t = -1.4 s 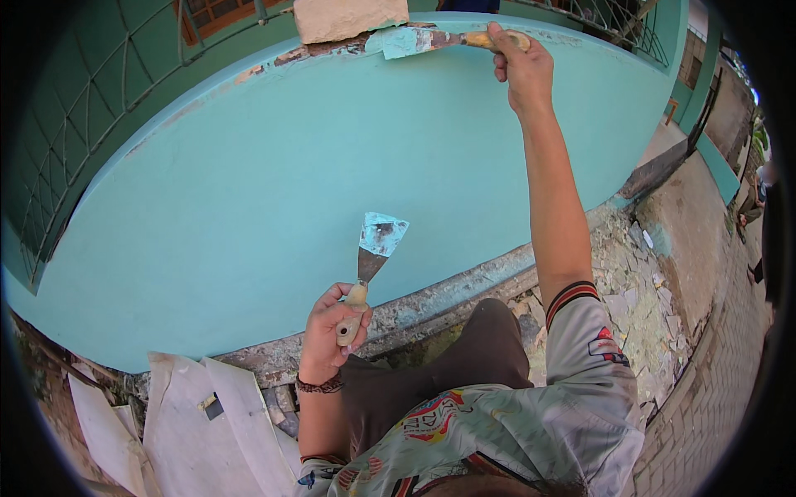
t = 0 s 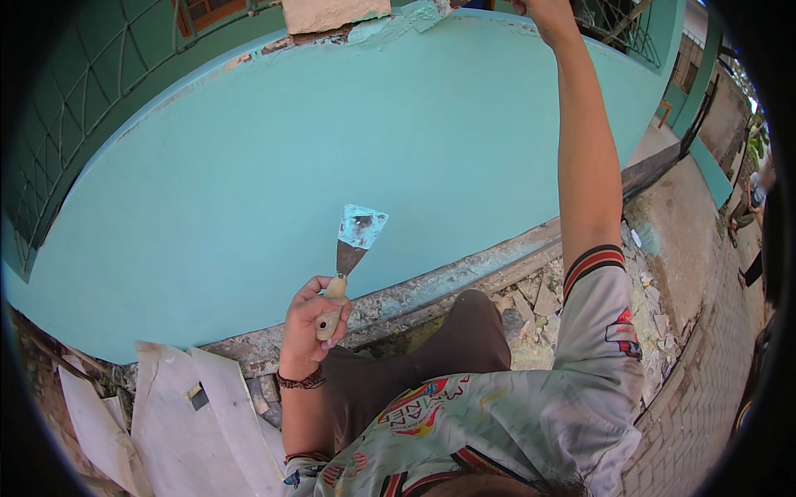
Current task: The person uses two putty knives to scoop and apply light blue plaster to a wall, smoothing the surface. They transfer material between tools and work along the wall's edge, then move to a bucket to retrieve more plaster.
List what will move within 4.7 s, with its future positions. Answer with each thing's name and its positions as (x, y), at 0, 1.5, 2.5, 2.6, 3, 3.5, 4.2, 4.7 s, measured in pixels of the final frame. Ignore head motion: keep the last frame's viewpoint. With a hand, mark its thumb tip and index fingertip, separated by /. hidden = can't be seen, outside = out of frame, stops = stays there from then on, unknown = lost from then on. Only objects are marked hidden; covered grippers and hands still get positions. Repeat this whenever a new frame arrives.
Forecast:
wide putty knife with pale wooden handle: (345, 267) (346, 264) (357, 290) (356, 290) (349, 290) (354, 281) (357, 273) (353, 270)
narrow putty knife with stained orange handle: (453, 5) (560, 44) (424, 227) (423, 228) (423, 230) (405, 259) (404, 253) (420, 233)
left hand: (332, 298)/(340, 284) (346, 301)/(341, 281) (361, 332)/(348, 317) (360, 332)/(347, 317) (355, 333)/(343, 316) (363, 321)/(351, 305) (369, 311)/(355, 297) (368, 313)/(350, 297)
right hand: outside (525, 24)/(522, 26) (464, 228)/(458, 227) (463, 228)/(457, 227) (461, 230)/(453, 230) (445, 269)/(439, 267) (440, 269)/(428, 272) (458, 250)/(451, 249)

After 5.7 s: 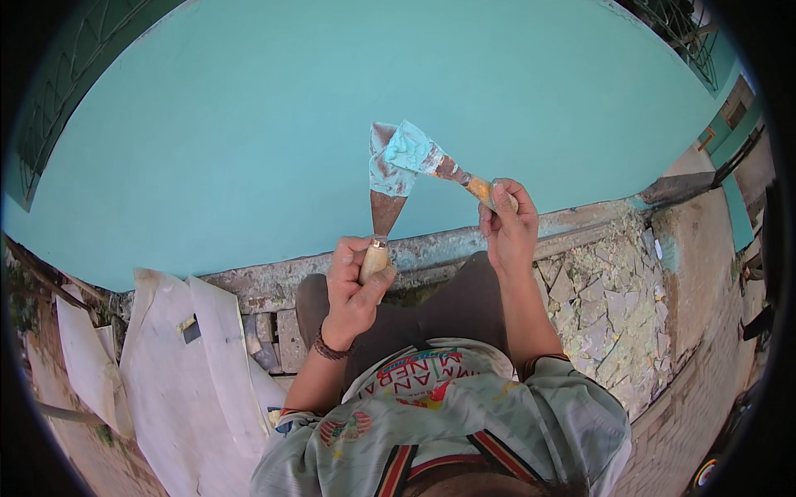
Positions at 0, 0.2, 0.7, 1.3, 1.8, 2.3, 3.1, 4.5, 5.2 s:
wide putty knife with pale wooden handle: (383, 217) (376, 223) (368, 233) (372, 221) (373, 211) (379, 206) (399, 174) (412, 179) (550, 43)
narrow putty knife with stained orange handle: (454, 171) (456, 171) (467, 164) (466, 163) (496, 163) (493, 170) (443, 170) (497, 171) (568, 202)
left hand: (386, 271)/(373, 246) (375, 276)/(364, 253) (344, 285)/(340, 260) (339, 256)/(344, 234) (339, 254)/(343, 229) (347, 248)/(352, 222) (392, 222)/(385, 203) (418, 224)/(406, 201) (536, 84)/(526, 61)
right hand: (500, 187)/(494, 186) (501, 178)/(495, 179) (509, 158)/(505, 159) (504, 143)/(501, 143) (536, 157)/(531, 157) (532, 161)/(530, 163) (484, 192)/(477, 195) (509, 216)/(494, 194) (567, 239)/(558, 221)

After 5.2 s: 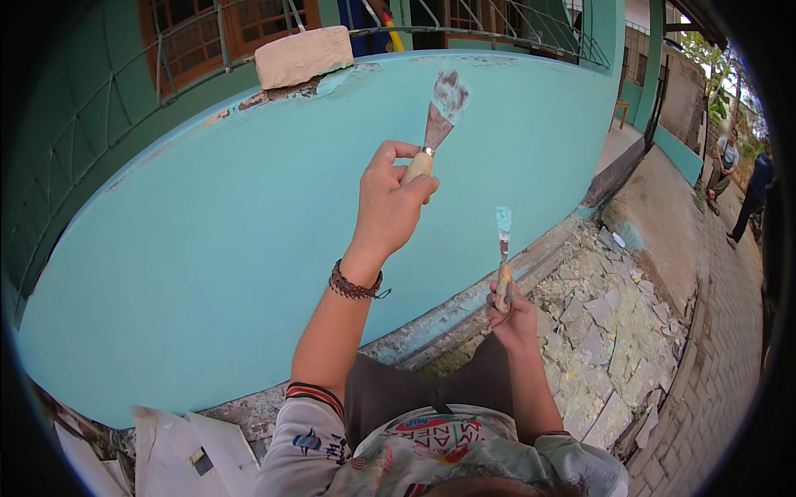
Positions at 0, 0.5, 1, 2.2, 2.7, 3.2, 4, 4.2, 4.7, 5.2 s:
wide putty knife with pale wooden handle: (433, 137) (334, 252) (304, 282) (261, 306) (276, 303) (269, 309) (269, 310) (270, 308) (283, 310) (283, 312)
narrow putty knife with stained orange handle: (504, 253) (450, 211) (377, 160) (332, 136) (334, 148) (342, 133) (346, 133) (348, 150) (389, 134) (377, 157)
left hand: (431, 178)/(419, 160) (354, 288)/(335, 271) (329, 316)/(306, 298) (285, 336)/(266, 320) (295, 334)/(278, 316) (291, 341)/(273, 324) (289, 341)/(271, 325) (289, 339)/(273, 322) (301, 339)/(283, 322) (303, 340)/(284, 325)
right hand: (514, 285)/(502, 273) (470, 240)/(451, 229) (396, 191)/(378, 173) (327, 173)/(337, 148) (338, 185)/(341, 161) (342, 173)/(348, 144) (345, 170)/(354, 144) (348, 182)/(354, 159) (394, 173)/(399, 145) (374, 192)/(384, 168)

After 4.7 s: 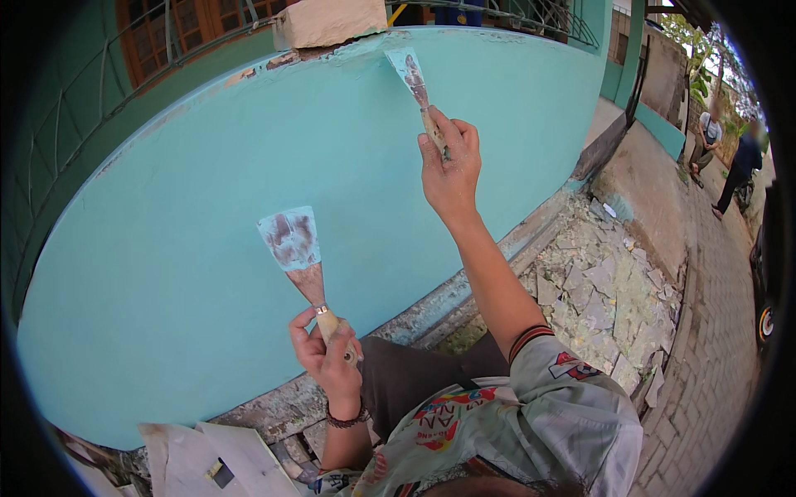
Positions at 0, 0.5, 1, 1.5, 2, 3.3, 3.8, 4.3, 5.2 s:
wide putty knife with pale wooden handle: (315, 293) (314, 296) (314, 294) (329, 283) (409, 334) (434, 361) (419, 355) (421, 356) (433, 365)
narrow putty knife with stained orange handle: (422, 101) (405, 125) (407, 103) (413, 110) (456, 226) (498, 271) (490, 278) (478, 275) (493, 294)
left hand: (339, 324)/(315, 307) (341, 324)/(316, 311) (339, 323)/(316, 309) (350, 312)/(333, 295) (402, 360)/(409, 347) (416, 381)/(420, 372) (405, 373)/(410, 368) (408, 375)/(412, 369) (419, 385)/(422, 373)
right hand: (427, 140)/(433, 111) (403, 161)/(412, 136) (405, 135)/(415, 114) (416, 145)/(426, 121) (483, 245)/(454, 236) (507, 242)/(518, 246) (512, 266)/(490, 291) (481, 259)/(483, 287) (493, 275)/(512, 275)

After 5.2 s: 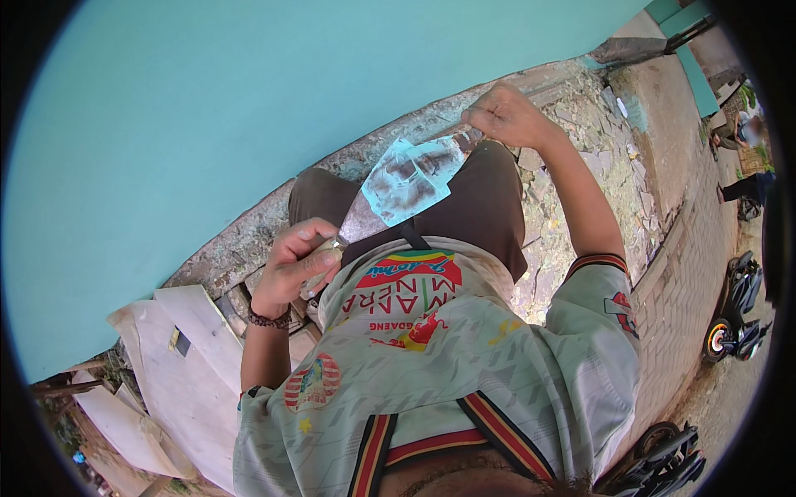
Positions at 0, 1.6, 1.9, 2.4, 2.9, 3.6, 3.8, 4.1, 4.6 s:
wide putty knife with pale wooden handle: (354, 226) (336, 213) (333, 213) (321, 217) (332, 212) (316, 207) (275, 190) (284, 179) (298, 178)
narrow putty knife with stained orange handle: (461, 139) (434, 148) (448, 127) (440, 147) (426, 111) (421, 120) (434, 113) (418, 127) (417, 126)
left hand: (332, 253)/(339, 235) (313, 241)/(324, 227) (310, 242)/(320, 227) (303, 249)/(313, 232) (311, 240)/(322, 227) (291, 239)/(300, 221) (272, 225)/(272, 205) (293, 214)/(281, 201) (299, 216)/(281, 201)
right hand: (466, 115)/(494, 121) (433, 151)/(429, 134) (448, 131)/(433, 132) (449, 130)/(449, 146) (416, 138)/(422, 126) (438, 129)/(434, 116) (444, 128)/(444, 117) (438, 156)/(441, 131) (443, 161)/(446, 127)

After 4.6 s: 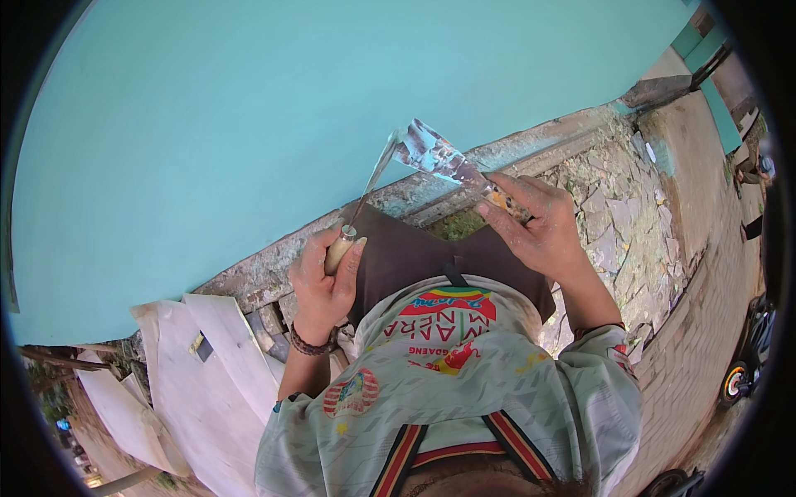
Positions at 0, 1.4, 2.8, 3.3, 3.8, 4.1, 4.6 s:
wide putty knife with pale wooden handle: (358, 211) (300, 205) (274, 227) (287, 225) stops
narrow putty knife with stained orange handle: (469, 176) (453, 118) outside outside outside outside outside
left hand: (355, 246)/(340, 230) (313, 231)/(303, 224) (289, 249)/(279, 243) (301, 248)/(290, 243) stops
right hand: (489, 209)/(494, 179) (484, 142)/(454, 128) outside outside outside outside outside

